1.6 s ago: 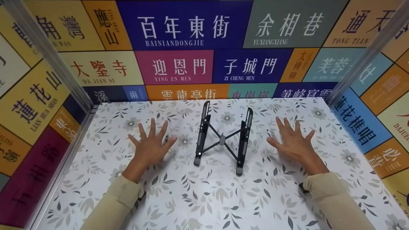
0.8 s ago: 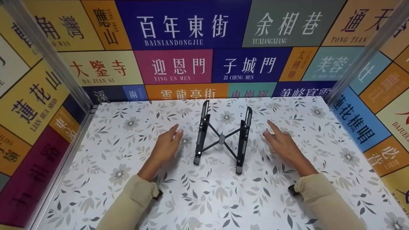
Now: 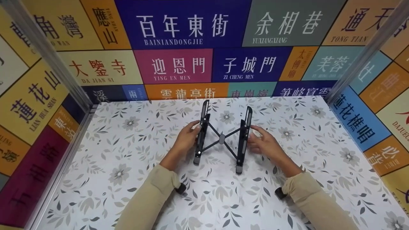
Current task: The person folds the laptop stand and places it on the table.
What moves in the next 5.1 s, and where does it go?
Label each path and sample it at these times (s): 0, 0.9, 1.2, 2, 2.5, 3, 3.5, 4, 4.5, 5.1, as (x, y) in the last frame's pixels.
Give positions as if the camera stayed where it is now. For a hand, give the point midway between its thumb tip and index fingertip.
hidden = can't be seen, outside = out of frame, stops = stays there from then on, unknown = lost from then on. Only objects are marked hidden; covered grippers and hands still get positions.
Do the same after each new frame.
left hand: (205, 120) (205, 126) (204, 130) (205, 135) (205, 134) (205, 139) (206, 139) (212, 138) (215, 138) (218, 137)
right hand: (254, 126) (246, 131) (246, 131) (246, 132) (246, 134) (248, 136) (247, 137) (243, 137) (240, 136) (234, 136)

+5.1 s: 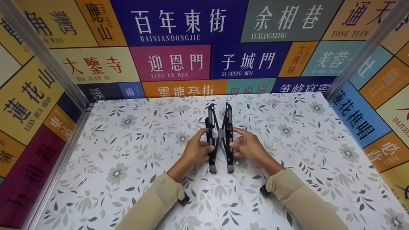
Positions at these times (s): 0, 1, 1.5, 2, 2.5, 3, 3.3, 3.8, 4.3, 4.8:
left hand: (217, 135) (222, 135) (221, 140) (226, 142) (225, 145) (226, 144) (227, 145) (226, 147) (221, 150) (216, 150)
right hand: (233, 133) (227, 133) (227, 130) (231, 106) (221, 99) (219, 102) (220, 102) (221, 102) (225, 104) (229, 107)

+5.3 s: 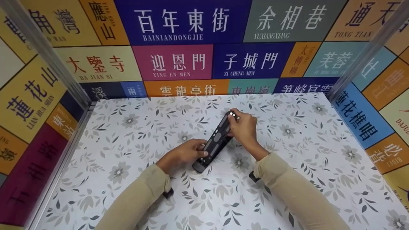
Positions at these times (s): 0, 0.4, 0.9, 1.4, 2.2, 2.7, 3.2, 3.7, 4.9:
left hand: (214, 149) (211, 147) (203, 158) (204, 161) (202, 163) (202, 158) (196, 150) (194, 143) (193, 133)
right hand: (232, 109) (234, 108) (237, 118) (233, 127) (233, 132) (233, 132) (236, 130) (241, 137) (244, 148)

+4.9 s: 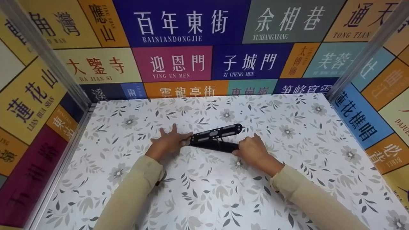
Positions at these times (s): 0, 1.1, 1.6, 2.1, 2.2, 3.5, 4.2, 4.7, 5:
black folding laptop stand: (215, 138) (216, 138) (216, 138) (216, 139) (216, 139) (223, 148) stops
left hand: (192, 134) (202, 135) (210, 136) (211, 135) (211, 134) (223, 131) (220, 131) (202, 133) (205, 136)
right hand: (243, 149) (240, 144) (242, 145) (242, 146) (243, 146) (228, 166) (230, 169) (246, 131) (242, 133)

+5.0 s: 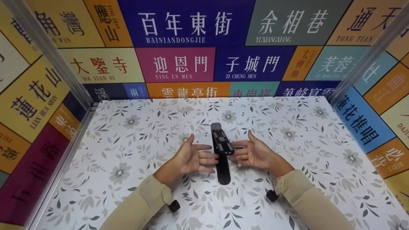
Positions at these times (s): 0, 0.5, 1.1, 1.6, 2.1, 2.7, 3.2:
left hand: (207, 137) (212, 140) (218, 132) (223, 139) (221, 147) (222, 159) (224, 155)
right hand: (244, 135) (238, 138) (232, 129) (227, 137) (227, 145) (229, 160) (231, 158)

